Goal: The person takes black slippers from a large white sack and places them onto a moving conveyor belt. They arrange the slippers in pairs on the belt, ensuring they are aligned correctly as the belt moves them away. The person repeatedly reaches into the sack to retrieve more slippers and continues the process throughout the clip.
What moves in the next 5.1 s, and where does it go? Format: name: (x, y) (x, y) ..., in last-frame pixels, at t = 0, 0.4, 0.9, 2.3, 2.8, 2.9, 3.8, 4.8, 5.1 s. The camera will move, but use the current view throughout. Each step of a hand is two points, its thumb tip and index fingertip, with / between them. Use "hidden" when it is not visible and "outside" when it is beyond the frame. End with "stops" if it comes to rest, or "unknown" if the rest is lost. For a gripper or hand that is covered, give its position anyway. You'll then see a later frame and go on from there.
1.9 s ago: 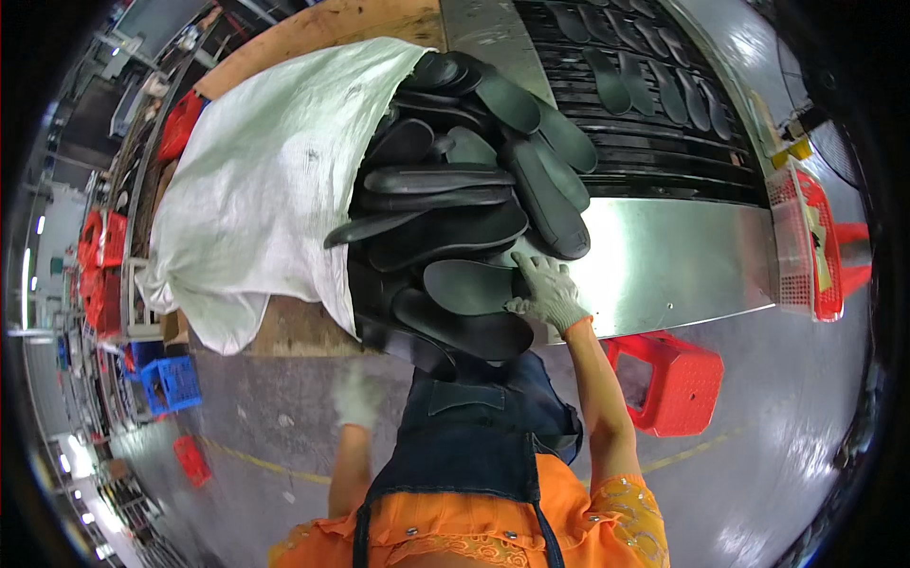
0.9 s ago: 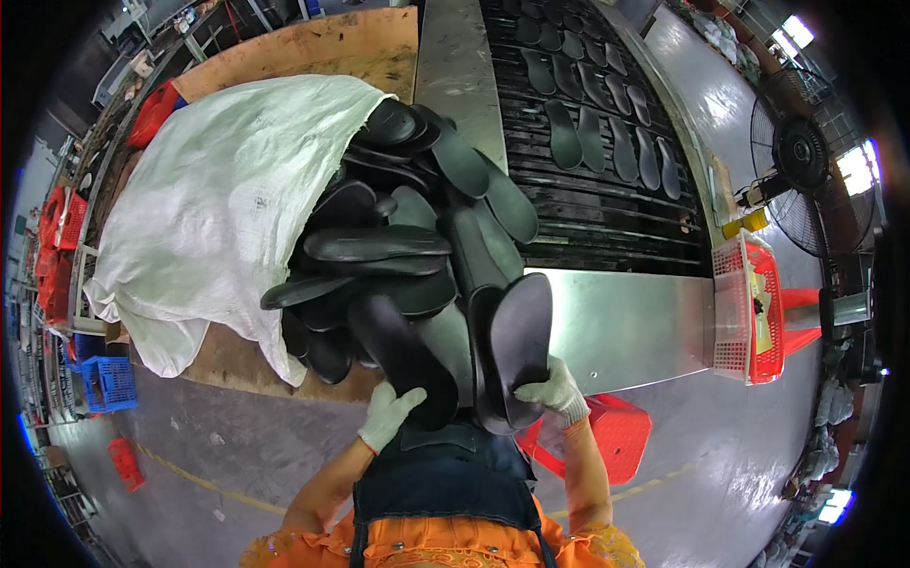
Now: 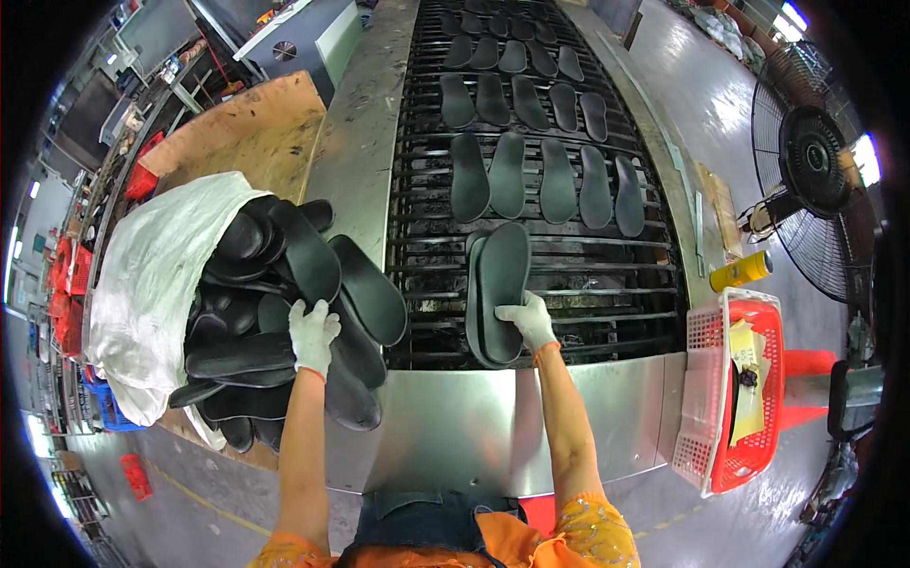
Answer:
stack of black slipper soles: (499, 294) (509, 291) (597, 279) (553, 183) stops
black slipper sole: (307, 254) (310, 255) (411, 279) (627, 262) (598, 242) (585, 176) stops
black slipper sole: (370, 291) (370, 291) (370, 291) (370, 291) (368, 285) (368, 282) (635, 238) (519, 263) (519, 263)
stack of black slipper soles: (348, 383) (348, 383) (348, 383) (348, 383) (348, 383) (348, 383) (328, 352) (391, 411) (389, 407)
left hand: (323, 303)/(301, 300) (317, 298)/(316, 293) (397, 339)/(394, 328) (363, 334)/(347, 315) (372, 333)/(338, 308) (367, 331)/(336, 307) (377, 353)/(359, 335) (363, 408)/(386, 397) (345, 404)/(328, 384)
right hand: (498, 311)/(500, 297) (520, 307)/(522, 292) (603, 302)/(618, 290) (633, 288)/(639, 274) (604, 263)/(615, 253) (540, 266)/(550, 251) (650, 274)/(664, 270) (412, 428)/(406, 411) (408, 429)/(408, 402)

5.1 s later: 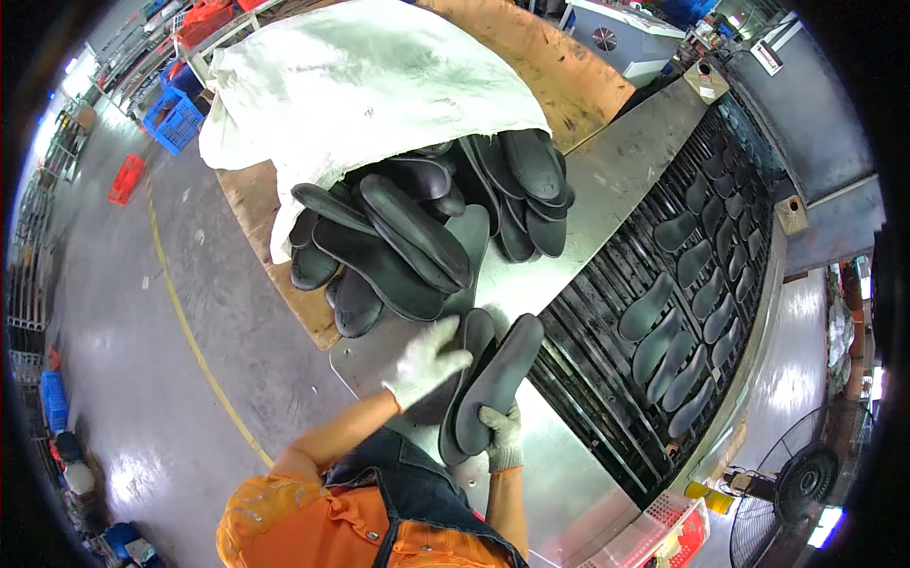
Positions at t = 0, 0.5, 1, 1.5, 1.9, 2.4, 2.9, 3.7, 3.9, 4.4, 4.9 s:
stack of black slipper soles: (492, 386) (504, 409) (542, 400) (501, 406) (492, 385) (512, 400) (516, 387) (637, 412) (646, 420) (673, 441) (682, 420)
black slipper sole: (415, 230) (425, 231) (513, 308) (476, 355) (479, 359) hidden hidden (628, 395) stops
black slipper sole: (466, 253) (466, 253) (466, 253) (466, 253) (466, 253) (494, 312) (536, 377) (631, 368) (619, 359) (619, 353) (623, 322)
left hand: (470, 355)/(464, 324) (419, 257)/(436, 219) (498, 307)/(495, 288) (460, 360)/(454, 340) (447, 345)/(443, 339) (430, 323)/(427, 313) (439, 389)/(454, 357) (557, 372)/(564, 352) (551, 369)/(555, 351) (560, 368)/(564, 352) (535, 372)/(537, 358)
right hand: (481, 411)/(492, 390) (485, 430)/(506, 410) (499, 421)/(518, 401) (484, 419)/(496, 404) (472, 400)/(486, 383) (491, 411)/(502, 393) (492, 400)/(502, 383) (620, 422)/(629, 414) (628, 430)/(634, 425) (651, 446)/(660, 449) (618, 385)/(635, 376)

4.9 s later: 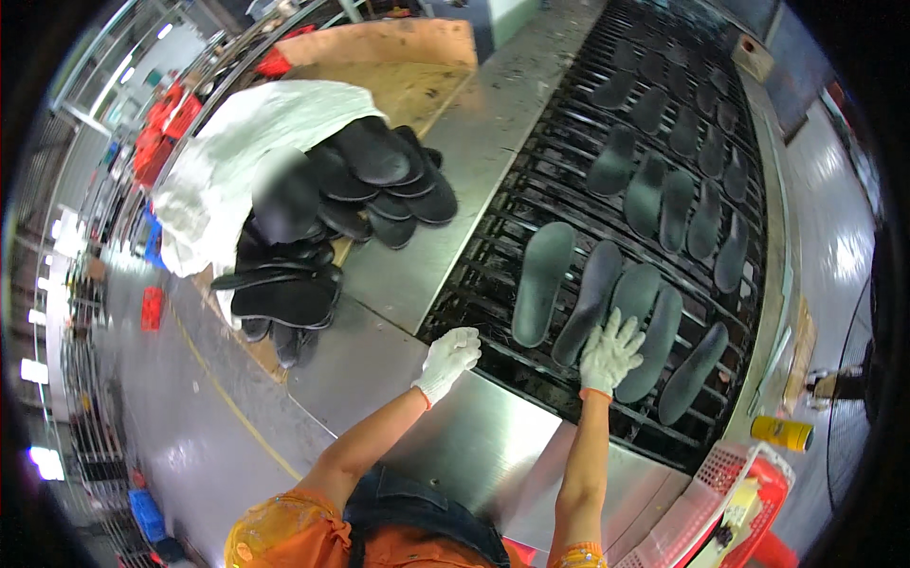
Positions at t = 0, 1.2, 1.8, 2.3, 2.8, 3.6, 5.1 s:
stack of black slipper soles: (375, 152) (381, 152) (365, 196) (402, 371) (400, 378) (434, 415) (554, 411)
black slipper sole: hidden hidden (358, 201) (387, 360) (377, 371) (377, 371) (495, 389)
black slipper sole: hidden hidden hidden (385, 222) (385, 222) (398, 263) (494, 367)
left hand: (475, 349)/(475, 334) (393, 177)/(375, 171) (379, 244)/(387, 226) (379, 404)/(392, 387) (352, 359)/(354, 337) (378, 280)/(392, 264) (464, 379)/(467, 363)
right hand: (598, 330)/(619, 312) (411, 187)/(430, 169) (406, 257)/(431, 234) (422, 420)/(464, 374) (417, 402)/(450, 388) (427, 441)/(462, 430) (536, 430)/(552, 413)

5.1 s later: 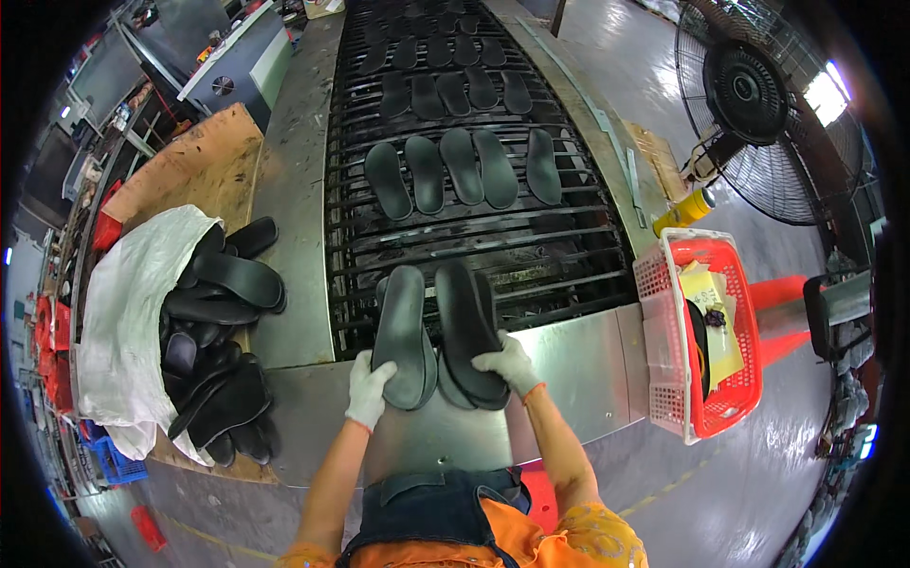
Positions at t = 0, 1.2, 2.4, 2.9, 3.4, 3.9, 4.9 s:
stack of black slipper soles: (471, 334) (544, 227) (507, 226) stops
black slipper sole: (418, 355) (448, 273) (409, 230) stops
black slipper sole: (401, 337) (419, 268) (363, 254) stops
stack of black slipper soles: (225, 399) (225, 399) (225, 399) (225, 399) (226, 414) (249, 415) (284, 411)
left hand: (392, 366)/(386, 355) (397, 302)/(394, 298) (376, 338)/(369, 330) (275, 412)/(269, 411) (269, 402)/(268, 403) (292, 418)/(290, 415) (306, 447)/(301, 425)
right hand: (476, 362)/(479, 342) (532, 277)/(553, 242) (480, 263)/(494, 222) (335, 340)/(318, 308) (225, 384)/(210, 382) (263, 374)/(259, 364) (342, 412)/(338, 385)

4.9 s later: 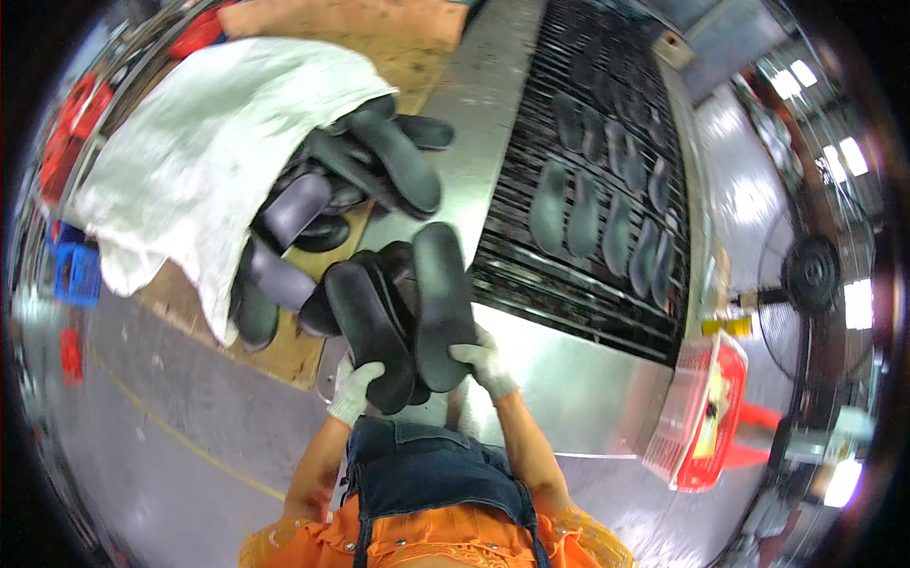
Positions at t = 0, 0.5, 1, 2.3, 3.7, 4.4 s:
stack of black slipper soles: (398, 324) (403, 330) (491, 349) (570, 300) (607, 256) (607, 256)
stack of black slipper soles: hidden (334, 297) (334, 297) (334, 297) (386, 304) (430, 325)
left hand: (379, 368)/(378, 343) (378, 379)/(385, 353) (456, 384)/(462, 358) (505, 289)/(502, 283) (367, 337)/(354, 290) (396, 347)/(386, 337)
right hand: (454, 350)/(450, 320) (453, 363)/(449, 331) (530, 385)/(528, 357) (643, 341)/(636, 339) (425, 369)/(414, 324) (485, 371)/(475, 348)

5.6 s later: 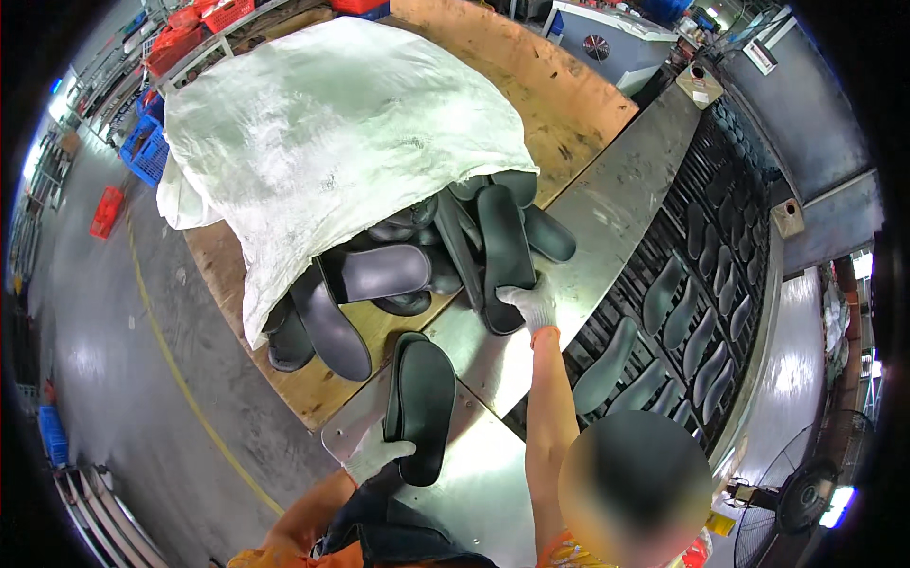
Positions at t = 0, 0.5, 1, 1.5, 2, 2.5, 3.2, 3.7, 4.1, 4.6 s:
stack of black slipper soles: (421, 408) (419, 403) (417, 399) (426, 437) (453, 455) (489, 474) (566, 429) (565, 409) (569, 405) (573, 397)
stack of black slipper soles: (505, 257) (474, 233) (502, 330) (474, 474) (510, 497) (551, 511) (627, 474) (637, 477) (656, 483) (664, 484)
left hand: (412, 448)/(408, 416) (410, 444)/(407, 413) (405, 436)/(407, 414) (415, 465)/(417, 441) (437, 486)/(445, 459) (468, 499)/(475, 474) (547, 446)/(546, 435) (548, 429)/(548, 417) (542, 429)/(541, 407) (530, 430)/(529, 409)
right hand: (500, 291)/(526, 277) (449, 298)/(495, 254) (492, 365)/(518, 323) (466, 487)/(478, 470) (496, 500)/(500, 479) (526, 516)/(531, 495) (603, 478)/(610, 465) (620, 482)/(621, 481) (623, 482)/(647, 485) (631, 486)/(658, 485)

